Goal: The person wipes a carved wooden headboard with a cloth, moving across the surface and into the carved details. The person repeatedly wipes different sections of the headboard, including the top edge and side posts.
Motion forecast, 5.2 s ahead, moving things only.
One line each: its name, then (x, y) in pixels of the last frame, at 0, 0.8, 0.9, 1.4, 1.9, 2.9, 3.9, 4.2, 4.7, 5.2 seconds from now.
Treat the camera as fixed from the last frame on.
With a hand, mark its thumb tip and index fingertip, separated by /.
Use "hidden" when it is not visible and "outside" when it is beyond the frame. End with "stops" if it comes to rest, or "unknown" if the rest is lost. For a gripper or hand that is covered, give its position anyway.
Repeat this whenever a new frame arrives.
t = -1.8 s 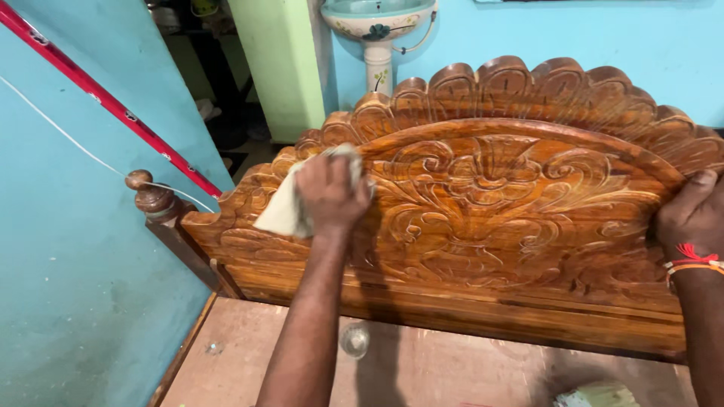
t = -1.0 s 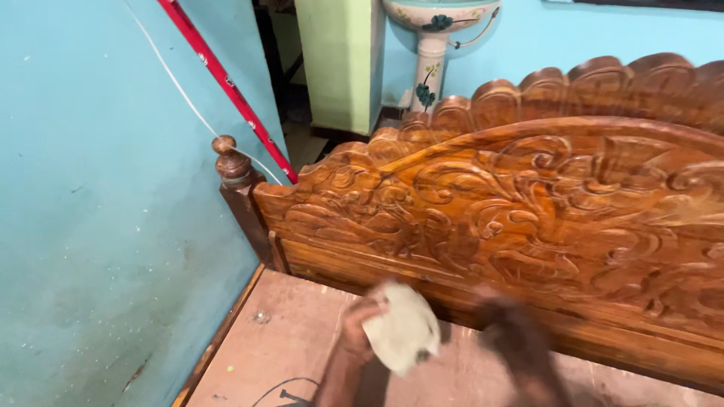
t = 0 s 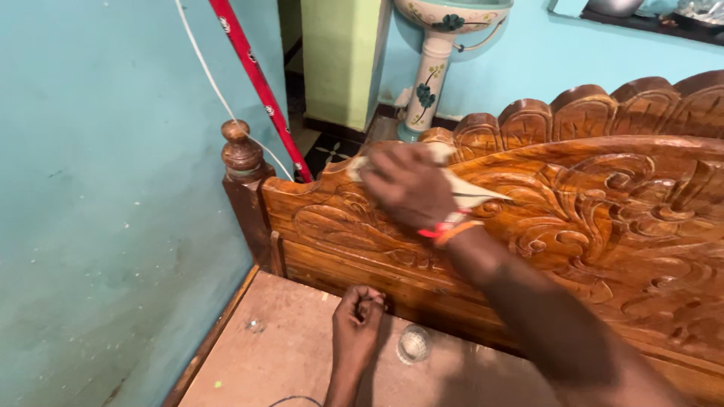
beige wiping cloth: (436, 175) (437, 160) (386, 159) (379, 191) (316, 181) (273, 186) (368, 226) (348, 244) (286, 222) (290, 215)
left hand: (378, 301)/(379, 300) (368, 299)/(367, 297) (365, 300)/(364, 297) (348, 296)/(347, 295) (332, 286)/(332, 286) (297, 283)/(298, 283) (365, 239)/(341, 217) (356, 241)/(333, 224) (312, 241)/(288, 206) (305, 237)/(278, 198)
right hand: (369, 184)/(372, 170) (445, 198)/(426, 163) (398, 196)/(377, 158) (393, 221)/(361, 188) (336, 217)/(312, 184) (277, 201)/(272, 177) (399, 244)/(382, 226) (422, 196)/(389, 158) (398, 195)/(388, 155) (397, 194)/(389, 151)

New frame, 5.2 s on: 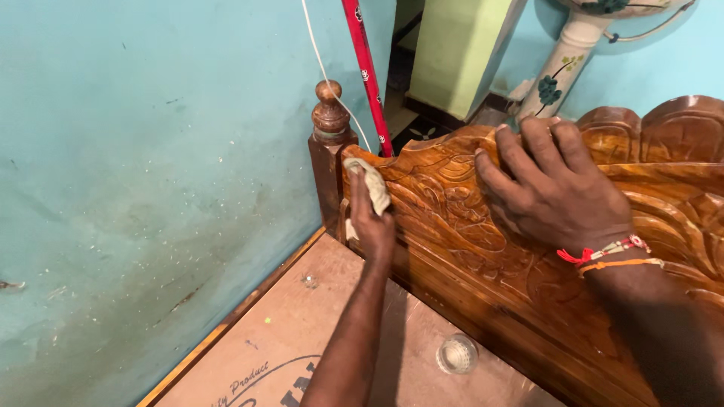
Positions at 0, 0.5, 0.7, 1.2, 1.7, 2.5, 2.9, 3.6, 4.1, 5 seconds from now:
beige wiping cloth: (368, 189) (361, 201) (361, 181) (362, 204) (398, 244) (415, 250) (486, 315) (554, 252) (547, 320) (559, 313)
left hand: (377, 213)/(360, 169) (367, 219)/(353, 189) (367, 204)/(357, 160) (366, 222)/(346, 184) (409, 261)/(395, 228) (411, 254)/(407, 236) (481, 300)/(480, 279) (465, 360)/(469, 328) (465, 391)/(481, 341) (395, 340)/(400, 310)
right hand: (484, 192)/(488, 143) (490, 193)/(488, 143) (486, 193)/(489, 145) (485, 194)/(489, 146) (486, 192)/(491, 146) (489, 196)/(492, 150) (503, 271)/(514, 231) (544, 276)/(572, 249) (515, 333)/(505, 308) (535, 325)/(532, 305)

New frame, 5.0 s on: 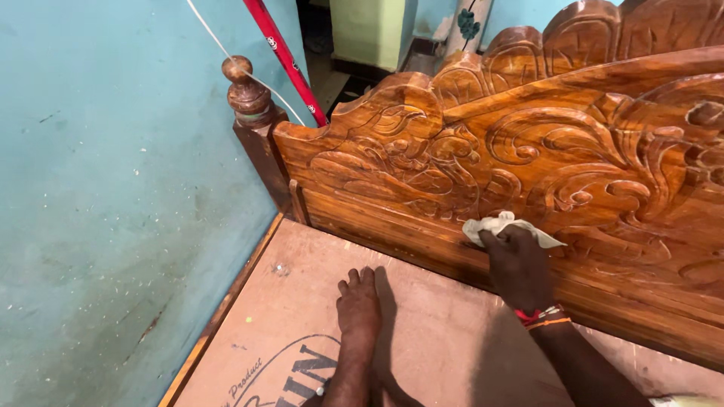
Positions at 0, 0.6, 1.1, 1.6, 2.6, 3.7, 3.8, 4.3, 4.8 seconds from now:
beige wiping cloth: (507, 231) (425, 245) (495, 341) outside outside (432, 267) (462, 278) (505, 285) (533, 300)
small clear plastic cup: hidden (363, 297) (366, 311) stops
left hand: (368, 300)/(367, 271) (407, 279)/(391, 245) (474, 350)/(467, 337) outside (450, 351)/(451, 333) (398, 322)/(384, 288) (399, 322)/(386, 289) (412, 324)/(401, 293) (416, 333)/(409, 300)
right hand: (488, 248)/(482, 231) (431, 252)/(426, 230) (523, 351)/(513, 316) outside (569, 404)/(542, 383) (436, 284)/(434, 258) (473, 293)/(472, 268) (466, 294)/(481, 274) (549, 319)/(557, 292)

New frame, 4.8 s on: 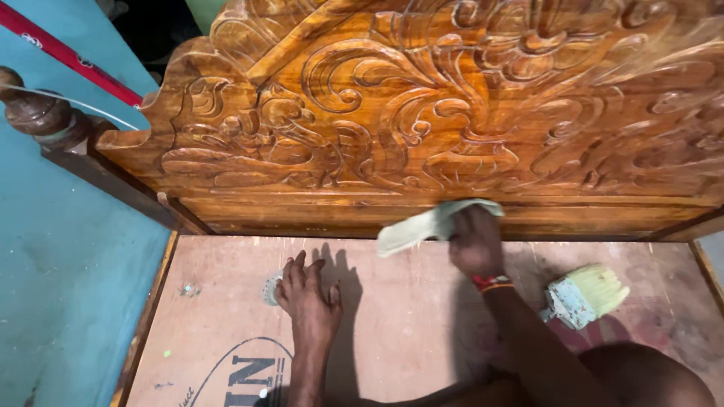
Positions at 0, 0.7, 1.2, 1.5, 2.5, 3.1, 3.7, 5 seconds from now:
beige wiping cloth: (436, 224) (415, 239) (399, 295) (387, 287) (385, 289) (192, 234) (232, 225) (203, 212)
left hand: (335, 291)/(319, 262) (382, 304)/(386, 279) (387, 294)/(388, 279) (372, 285)/(378, 275) (365, 266)/(368, 249) (187, 217)/(194, 212) (271, 228)/(265, 208) (207, 222)/(201, 205)
right hand: (453, 237)/(453, 210) (418, 260)/(415, 234) (411, 269)/(394, 267) (406, 264)/(402, 272) (410, 251)/(403, 250) (406, 244)/(400, 241) (271, 172)/(255, 153) (274, 174)/(263, 152)

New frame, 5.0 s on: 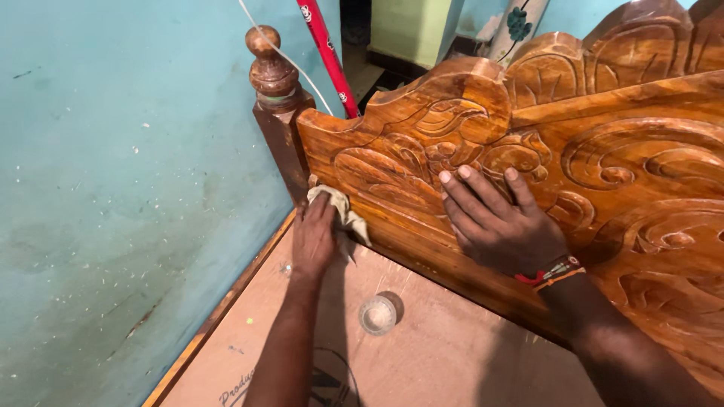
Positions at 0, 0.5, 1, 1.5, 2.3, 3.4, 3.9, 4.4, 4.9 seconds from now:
beige wiping cloth: (339, 213) (325, 210) (320, 202) (317, 198) (302, 194) (276, 144) (282, 154) (304, 213) (303, 216)
left hand: (339, 223)/(341, 205) (340, 229)/(330, 195) (337, 229)/(328, 211) (337, 205)/(313, 188) (300, 178)/(291, 174) (317, 129)/(277, 125) (328, 163)/(285, 131) (335, 223)/(316, 197) (319, 195)/(315, 193)

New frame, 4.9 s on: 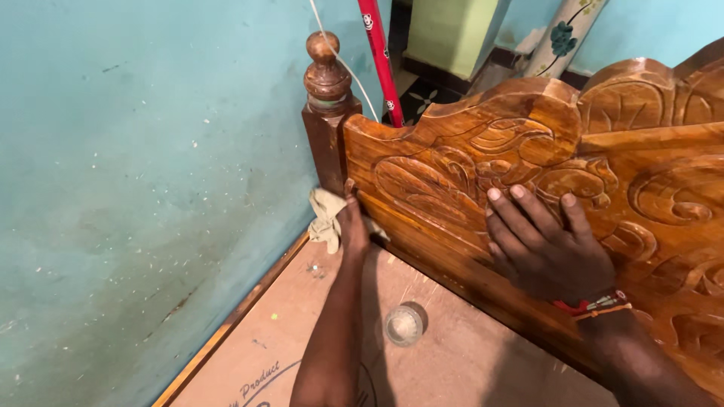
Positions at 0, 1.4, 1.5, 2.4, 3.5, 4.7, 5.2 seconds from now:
beige wiping cloth: (331, 218) (374, 204) (387, 228) (359, 192) (356, 210) (517, 293) outside
left hand: (350, 199)/(345, 197) (348, 184)/(339, 172) (365, 198)/(356, 179) (371, 200)/(351, 178) (343, 223)/(345, 196) (505, 294)/(512, 281) (450, 361)/(450, 307)
right hand: (494, 248)/(495, 214) (497, 246)/(502, 214) (497, 245)/(502, 214) (494, 243)/(498, 214) (497, 244)/(500, 215) (524, 307)/(528, 267) outside/(593, 398)

